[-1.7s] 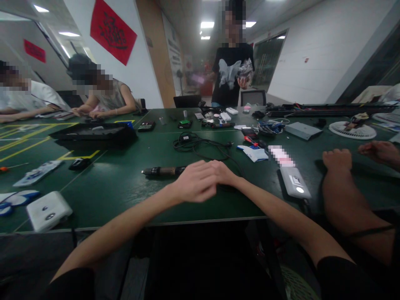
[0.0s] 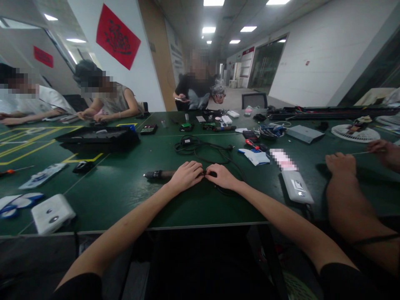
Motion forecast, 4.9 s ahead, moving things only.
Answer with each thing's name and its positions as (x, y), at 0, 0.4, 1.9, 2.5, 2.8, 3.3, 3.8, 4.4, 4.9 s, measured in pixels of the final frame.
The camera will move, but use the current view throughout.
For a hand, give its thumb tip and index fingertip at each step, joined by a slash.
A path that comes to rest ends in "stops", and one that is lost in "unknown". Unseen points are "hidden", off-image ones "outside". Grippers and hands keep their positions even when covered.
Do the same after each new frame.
left hand: (202, 176)/(204, 173) (203, 177)/(209, 172) (203, 176)/(210, 167) stops

